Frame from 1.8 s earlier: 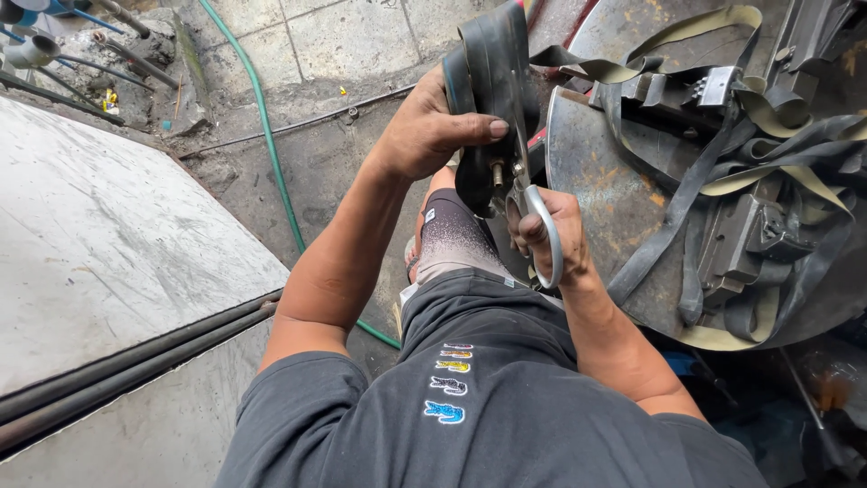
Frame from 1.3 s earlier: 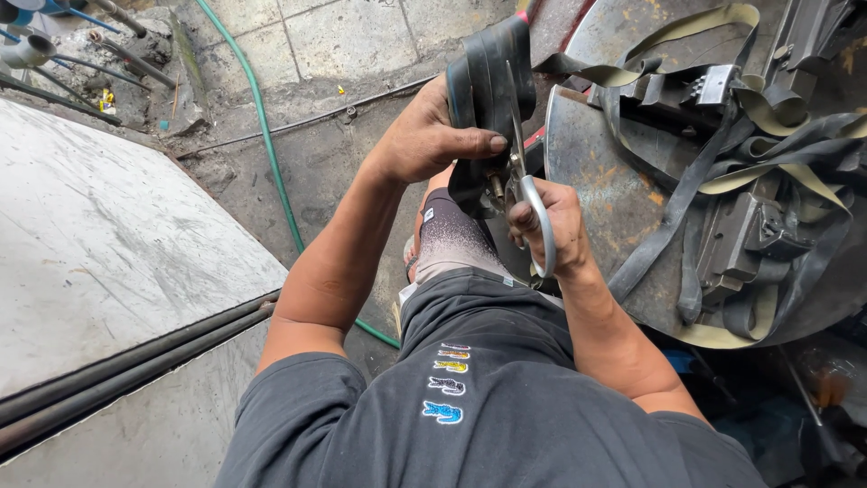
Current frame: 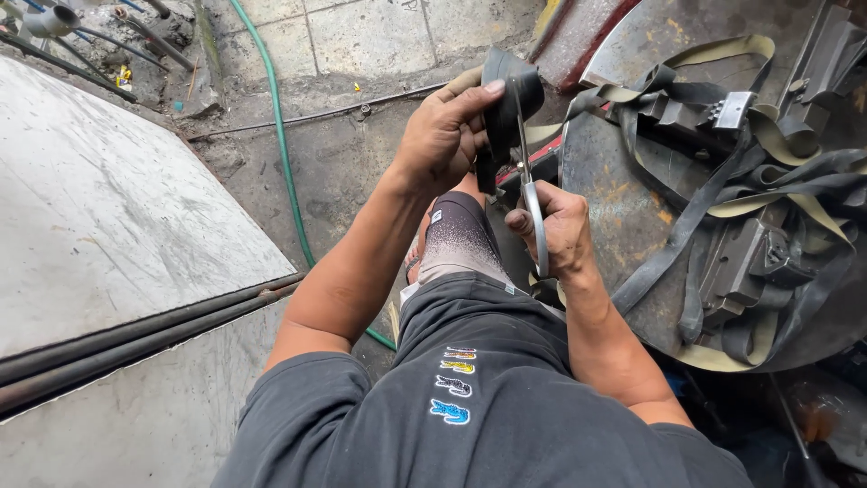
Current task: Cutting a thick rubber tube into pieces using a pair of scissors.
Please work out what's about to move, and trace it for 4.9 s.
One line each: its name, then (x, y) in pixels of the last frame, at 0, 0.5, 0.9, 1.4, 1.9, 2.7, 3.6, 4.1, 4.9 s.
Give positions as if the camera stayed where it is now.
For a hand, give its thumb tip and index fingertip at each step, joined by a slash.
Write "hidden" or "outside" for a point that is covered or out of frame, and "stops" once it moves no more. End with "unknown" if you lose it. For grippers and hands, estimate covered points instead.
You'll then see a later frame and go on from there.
black rubber inner tube: (507, 103) (511, 83) (514, 92) (512, 82) (501, 74) (481, 72) (501, 81) (501, 73) (489, 73)
large metal scissors: (526, 174) (527, 179) (526, 170) (530, 175) (522, 180) (514, 166) (523, 159) (520, 164) (510, 160)
left hand: (499, 89)/(508, 70) (509, 129)/(494, 39) (508, 142)/(513, 53) (511, 70)/(517, 31) (506, 116)/(517, 36) (486, 89)/(503, 16) (506, 121)/(539, 31) (500, 89)/(507, 64) (486, 110)/(500, 58)
right hand: (505, 213)/(531, 224) (514, 218)/(530, 226) (514, 209)/(531, 218) (509, 217)/(534, 226) (510, 224)/(521, 229) (504, 212)/(530, 221) (521, 198)/(504, 202) (506, 202)/(519, 219) (499, 205)/(513, 218)

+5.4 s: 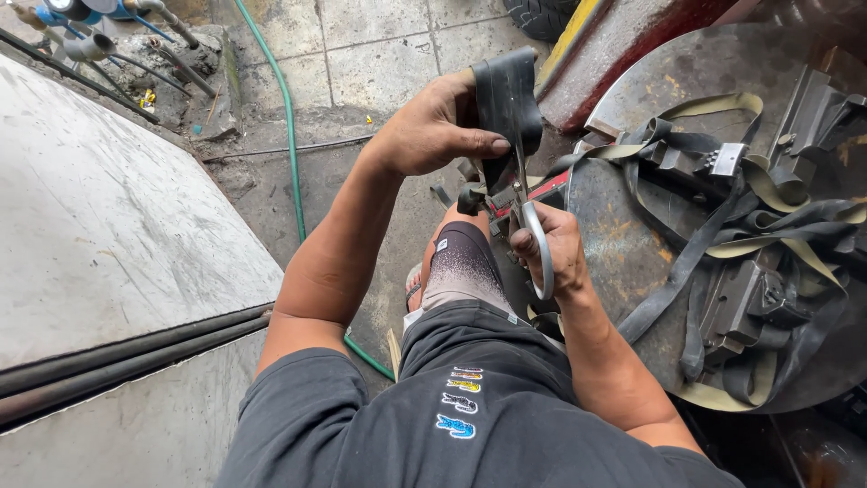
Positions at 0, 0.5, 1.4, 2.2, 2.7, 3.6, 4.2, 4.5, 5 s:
black rubber inner tube: (507, 108) (518, 120) (500, 101) (496, 93) (486, 74) (477, 81) (465, 70) (474, 74) (464, 64)
large metal scissors: (523, 194) (526, 188) (517, 188) (515, 178) (510, 178) (500, 176) (495, 162) (495, 157) (490, 154)
left hand: (507, 149)/(528, 61) (513, 172)/(534, 107) (502, 156)/(523, 42) (492, 136)/(508, 79) (484, 98)/(495, 35) (478, 114)/(494, 27) (460, 85)/(464, 44) (476, 109)/(483, 41) (461, 71)/(461, 30)
right hand: (513, 234)/(522, 245) (521, 221)/(509, 234) (503, 230)/(522, 238) (512, 223)/(507, 233) (500, 222)/(503, 234) (492, 220)/(488, 217) (490, 209)/(491, 224) (491, 198)/(487, 210) (485, 200)/(486, 220)

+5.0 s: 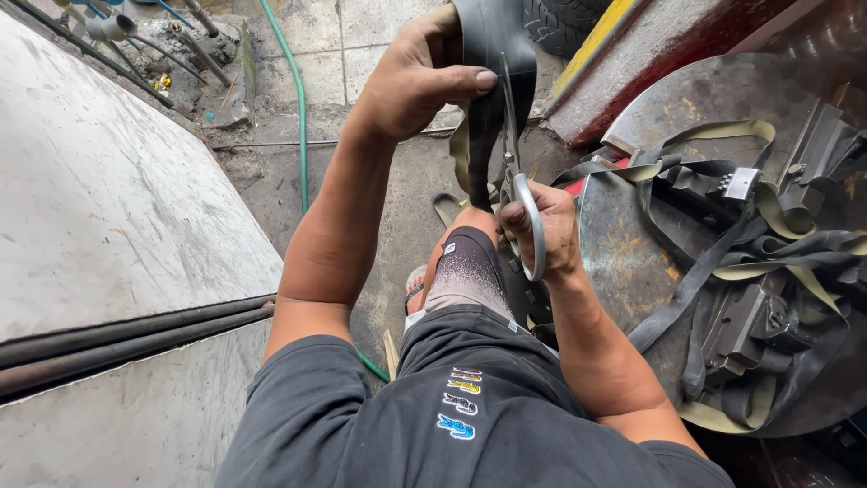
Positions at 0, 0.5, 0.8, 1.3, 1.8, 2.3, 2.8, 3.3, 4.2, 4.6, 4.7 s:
black rubber inner tube: (499, 73) (506, 82) (495, 70) (495, 81) (504, 81) (487, 82) (498, 83) (495, 69) (500, 86) (477, 66) (485, 76)
left hand: (496, 80)/(498, 41) (499, 134)/(516, 58) (492, 79)/(498, 35) (493, 116)/(505, 43) (509, 108)/(520, 40) (481, 98)/(485, 69) (500, 118)/(514, 50) (497, 89)/(504, 31) (502, 127)/(519, 36) (480, 89)/(485, 46) (483, 110)/(498, 27)
right hand: (508, 207)/(504, 226) (512, 190)/(493, 205) (501, 201)/(490, 218) (500, 203)/(483, 210) (514, 209)/(504, 224) (509, 209)/(512, 233) (508, 208)/(506, 233) (505, 213)/(498, 231) (507, 204)/(493, 214) (499, 217)/(496, 233) (504, 219)/(500, 231)

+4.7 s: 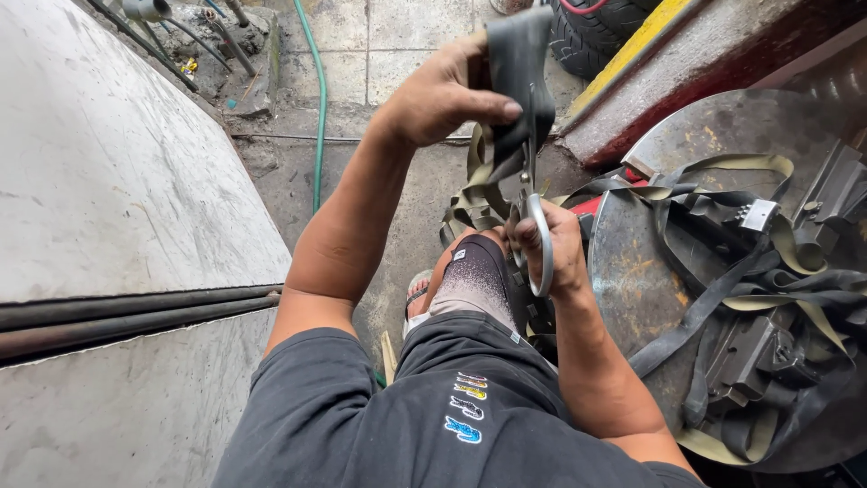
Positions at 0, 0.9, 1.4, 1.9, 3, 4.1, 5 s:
black rubber inner tube: (520, 84) (532, 97) (521, 96) (524, 105) (534, 121) (515, 118) (513, 121)
left hand: (516, 117)/(537, 38) (528, 133)/(549, 64) (511, 114)/(521, 81) (523, 138)/(547, 68) (526, 163)/(547, 105) (516, 119)/(526, 94) (515, 125)/(526, 92)
right hand: (525, 226)/(518, 238) (528, 218)/(506, 226) (524, 227)/(510, 243) (532, 230)/(527, 255) (532, 211)/(518, 232) (519, 229)/(511, 246) (514, 223)/(508, 243)

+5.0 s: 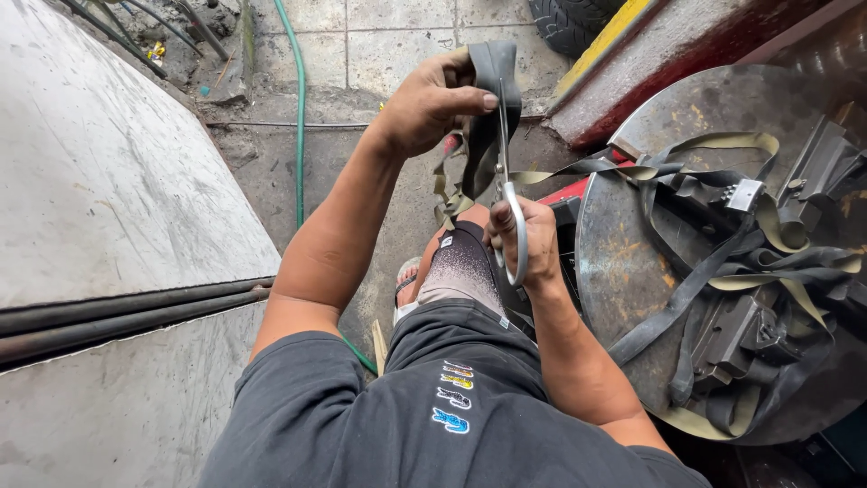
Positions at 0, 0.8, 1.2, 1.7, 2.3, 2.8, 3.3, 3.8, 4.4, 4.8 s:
large metal scissors: (504, 174) (516, 167) (511, 176) (511, 174) (499, 194) (507, 178) (503, 188) (504, 176) (495, 173) (492, 171)
left hand: (497, 105)/(507, 69) (506, 155)/(528, 68) (502, 114)/(521, 48) (491, 116)/(509, 78) (490, 145)/(512, 77) (497, 160)/(520, 88) (495, 143)/(513, 77) (490, 152)/(512, 74) (484, 135)/(500, 72) (472, 101)/(485, 68)
right hand: (498, 208)/(493, 228) (511, 196)/(499, 224) (502, 212)/(500, 235) (505, 209)/(500, 229) (489, 227)/(489, 237) (503, 202)/(488, 232) (498, 218)/(484, 232) (500, 204)/(493, 237) (494, 204)/(491, 237) (488, 207)/(487, 233)

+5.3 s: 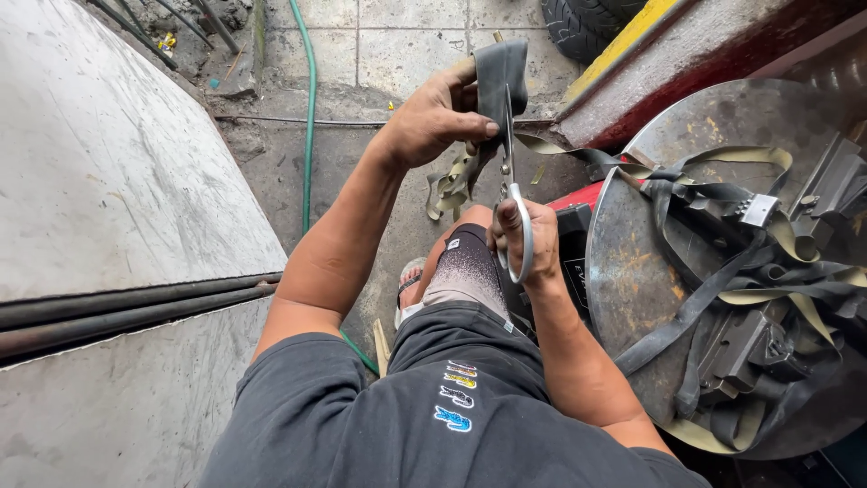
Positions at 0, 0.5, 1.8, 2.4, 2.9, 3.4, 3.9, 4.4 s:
black rubber inner tube: (499, 95) (477, 91) (499, 136) (494, 125) (505, 130) (507, 133) (514, 128) (514, 125)
large metal scissors: (509, 174) (503, 183) (509, 186) (508, 212) (512, 201) (514, 207) (517, 193) (518, 193)
left hand: (496, 132)/(512, 61) (481, 109)/(487, 75) (490, 116)/(502, 106) (491, 154)/(499, 86) (498, 174)/(510, 92) (500, 155)/(520, 101) (509, 163)/(531, 96) (511, 162)/(527, 92)
right hand: (506, 206)/(503, 235) (493, 215)/(493, 237) (504, 203)/(496, 242) (504, 244)/(506, 264) (516, 228)/(499, 252) (510, 236)/(506, 259) (519, 221)/(503, 246) (515, 223)/(513, 249)

